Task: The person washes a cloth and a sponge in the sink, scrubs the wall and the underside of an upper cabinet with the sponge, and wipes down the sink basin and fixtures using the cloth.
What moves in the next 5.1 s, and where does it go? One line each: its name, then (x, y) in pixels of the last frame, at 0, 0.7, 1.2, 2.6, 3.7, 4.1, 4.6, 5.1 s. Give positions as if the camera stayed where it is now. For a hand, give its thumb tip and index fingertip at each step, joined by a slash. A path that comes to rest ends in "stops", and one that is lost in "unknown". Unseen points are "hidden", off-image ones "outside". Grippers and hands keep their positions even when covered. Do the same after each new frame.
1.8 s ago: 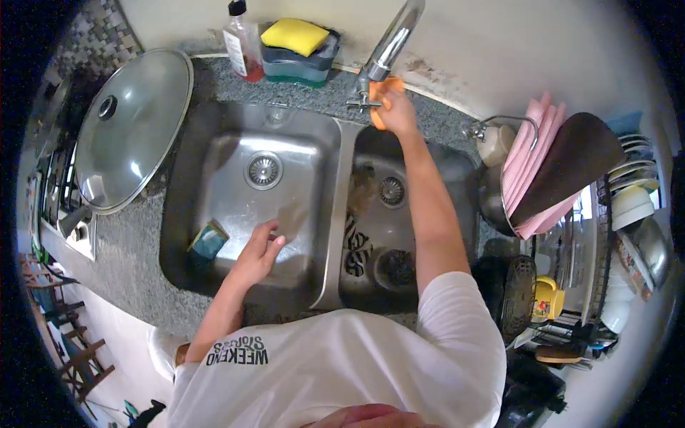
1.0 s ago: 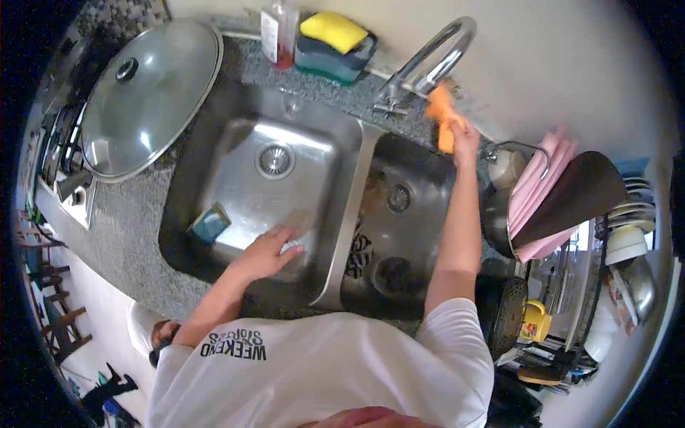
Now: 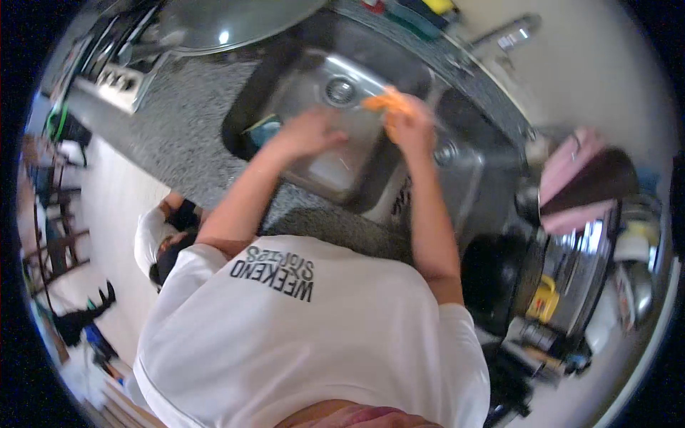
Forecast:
orange cloth: (385, 103) (337, 172) stops
yellow and green sponge: (262, 132) (262, 132) (262, 132) (262, 132) (344, 109) (411, 96) (401, 101) (404, 106)
plastic cup with steel wool scourer: (427, 221) (431, 219) (429, 211) (501, 88) stops
left hand: (342, 136)/(335, 111) (338, 153)/(332, 130) (336, 155)/(331, 138) (307, 170)/(332, 141) (364, 96)/(354, 84) (431, 86)/(422, 84) (432, 93)/(420, 86) (422, 91)/(404, 85)
right hand: (396, 112)/(397, 93) (426, 218)/(429, 211) (432, 205)/(437, 204) (458, 61)/(464, 64) (420, 84)/(415, 80) (430, 76)/(422, 75) (419, 83)/(400, 77) (458, 86)/(452, 86)

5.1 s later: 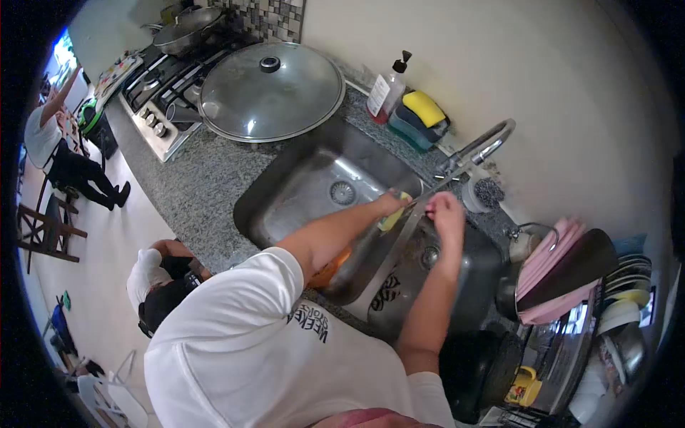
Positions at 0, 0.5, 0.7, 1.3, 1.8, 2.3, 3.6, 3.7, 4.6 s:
yellow and green sponge: (394, 213) (403, 202) (394, 203) (405, 204) (402, 204) (367, 206) (355, 270) (355, 254) outside
left hand: (411, 200)/(397, 193) (416, 197)/(398, 194) (412, 189)/(406, 193) (425, 191)/(417, 188) (419, 197)/(418, 184) (379, 185)/(380, 188) (316, 279)/(318, 269) (322, 273)/(322, 264) (324, 248)/(332, 226)
right hand: (438, 198)/(433, 197) (467, 170)/(467, 164) (424, 195)/(422, 192) (443, 173)/(457, 172) (446, 168)/(451, 173) (350, 213)/(374, 184) (351, 269)/(349, 252) (350, 266)/(349, 248) outside

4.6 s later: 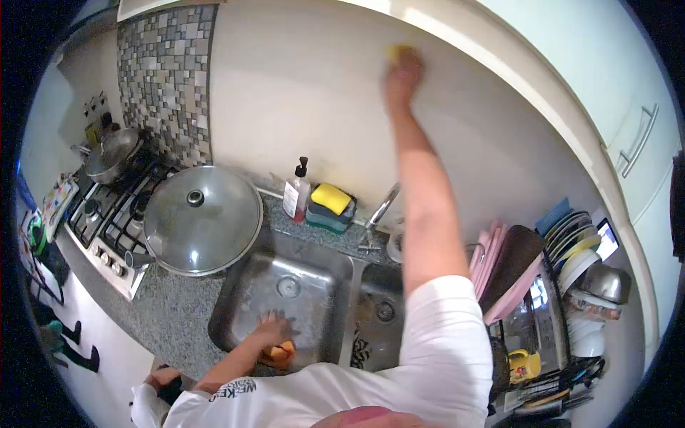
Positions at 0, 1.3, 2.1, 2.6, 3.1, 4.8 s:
yellow and green sponge: (399, 55) (291, 13) hidden hidden hidden outside
left hand: (293, 340)/(292, 320) (255, 283)/(252, 274) (258, 289)/(255, 281) unknown
right hand: (396, 62)/(402, 50) (287, 11)/(290, 0) (350, 16)/(357, 3) unknown

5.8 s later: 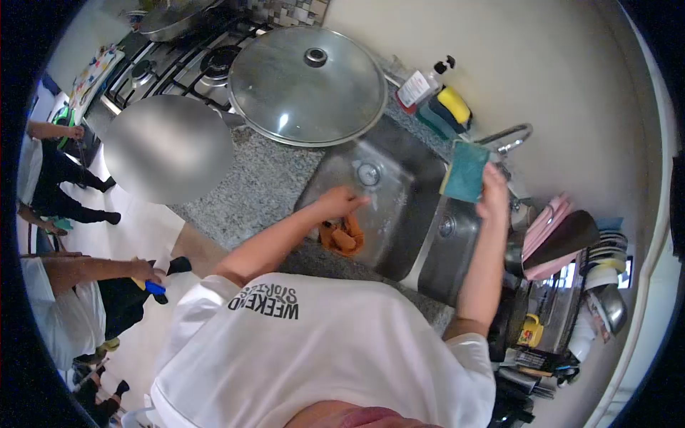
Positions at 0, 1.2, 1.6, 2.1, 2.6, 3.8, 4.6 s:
yellow and green sponge: (466, 171) (367, 232) stops
left hand: (364, 203)/(352, 205) (294, 349)/(301, 345) (302, 361)/(307, 359) (278, 336)/(279, 339) (438, 216)/(427, 208) (440, 178)/(436, 177) (354, 247)/(352, 214)
right hand: (483, 164)/(475, 159) (368, 250)/(358, 234) (354, 283)/(342, 252) (460, 189)/(468, 188) (469, 158)/(473, 163) (470, 162)/(471, 163) (379, 253)/(367, 221)

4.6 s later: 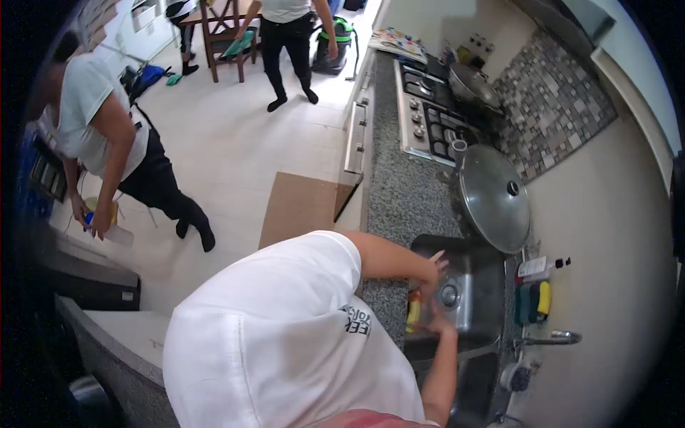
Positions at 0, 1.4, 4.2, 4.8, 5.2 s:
left hand: (416, 297)/(437, 281) (449, 309)/(457, 297) (439, 325)/(439, 317) (436, 330)/(437, 324) (436, 331)/(436, 325)

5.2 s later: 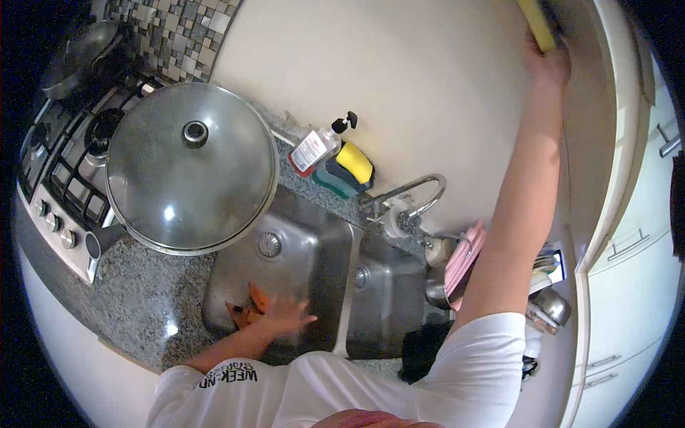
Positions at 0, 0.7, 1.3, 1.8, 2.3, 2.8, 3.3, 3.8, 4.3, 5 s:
yellow and green sponge: (539, 21) (556, 54) (590, 78) (369, 255) (333, 257) (356, 251) (338, 257) (351, 246) (279, 277) (249, 274)
chrome faucet: (405, 193) (405, 193) (405, 193) (405, 193) (398, 188) (393, 182) (407, 202) (400, 200) stops
left hand: (316, 319)/(305, 302) (315, 319)/(305, 301) (314, 316)/(303, 299) (307, 290)/(305, 282) (342, 253)/(337, 247) (372, 243)/(365, 238) (361, 236)/(360, 234) (371, 233)/(361, 243) (311, 264)/(298, 260) (252, 260)/(249, 266)
right hand: (557, 41)/(552, 30) (575, 66)/(570, 57) (595, 81)/(585, 66) (381, 240)/(380, 232) (374, 212)/(371, 216) (364, 215)/(370, 216) (363, 215)/(355, 220) (370, 227)/(382, 217) (374, 216)/(377, 218) (236, 292)/(237, 266)

